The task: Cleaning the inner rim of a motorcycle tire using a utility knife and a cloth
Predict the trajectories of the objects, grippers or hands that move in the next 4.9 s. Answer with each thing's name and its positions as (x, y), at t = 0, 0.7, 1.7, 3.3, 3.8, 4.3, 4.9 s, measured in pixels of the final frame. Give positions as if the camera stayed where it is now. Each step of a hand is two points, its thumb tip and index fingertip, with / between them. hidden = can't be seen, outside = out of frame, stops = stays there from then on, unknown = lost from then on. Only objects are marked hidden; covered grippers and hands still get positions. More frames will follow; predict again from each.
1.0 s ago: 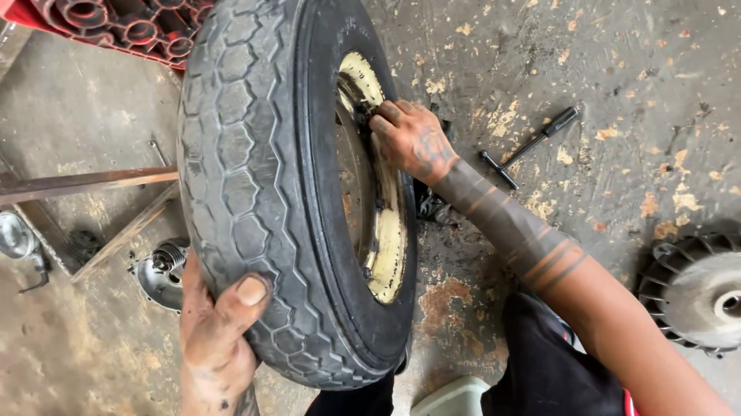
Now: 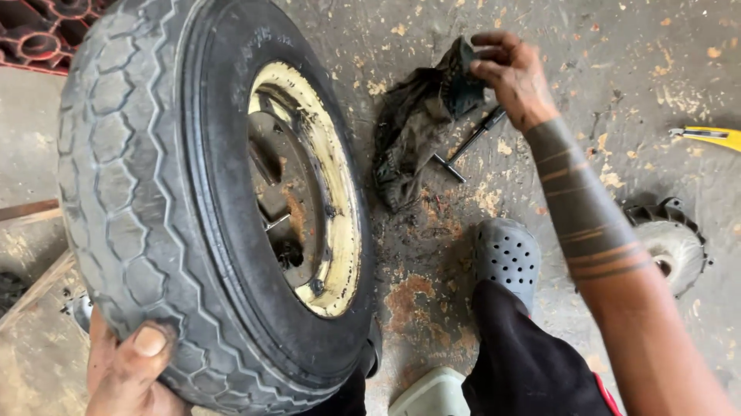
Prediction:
black tire with cream rim: (226, 196) (227, 201) (232, 195) (239, 193) (218, 194) (222, 212) (244, 195)
dark dirty cloth: (419, 121) (441, 119) (374, 132) (347, 241) (329, 285) (328, 282) (334, 256)
left hand: (156, 341)/(140, 267) (155, 332)/(144, 254) (171, 305)/(159, 247) (196, 331)/(159, 254) (178, 353)/(127, 261) (178, 353)/(142, 250) (205, 289)/(151, 234)
right hand: (477, 70)/(475, 42) (455, 115)/(462, 112) (368, 163)/(334, 146) (363, 250)/(341, 246) (356, 297)/(324, 289) (356, 279)/(334, 275) (355, 256)/(335, 252)

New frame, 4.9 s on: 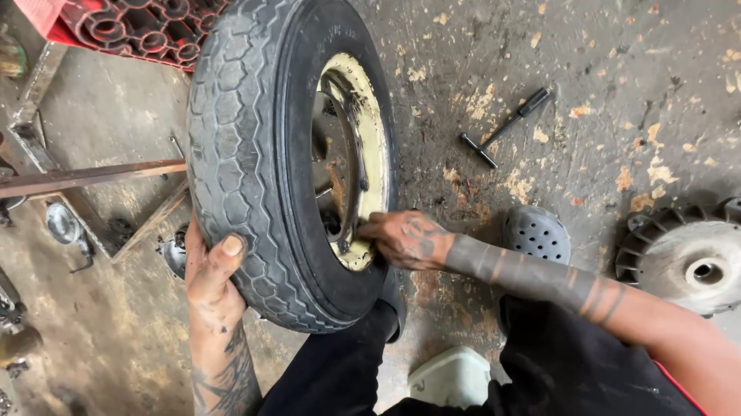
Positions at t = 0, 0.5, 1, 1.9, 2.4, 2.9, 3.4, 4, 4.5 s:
black tire with cream rim: (292, 162) (293, 165) (290, 168) (279, 177) (280, 176) (275, 165) (283, 147) (285, 150) (291, 158)
dark dirty cloth: (366, 233) (370, 228) (360, 252) (392, 236) (393, 228) (390, 280) (392, 151) (363, 83) (345, 74)
left hand: (257, 232)/(221, 187) (256, 226)/(219, 181) (251, 235)/(219, 188) (233, 250)/(197, 188) (225, 252)/(201, 183) (221, 239)/(198, 170) (212, 237)/(210, 189) (212, 237)/(213, 194) (236, 225)/(217, 176)
right hand: (384, 235)/(367, 230) (383, 225)/(364, 219) (383, 259)/(354, 253) (416, 250)/(385, 230) (416, 236)/(386, 221) (407, 278)/(373, 256) (403, 159)/(384, 132) (374, 103)/(356, 79) (364, 95)/(338, 75)

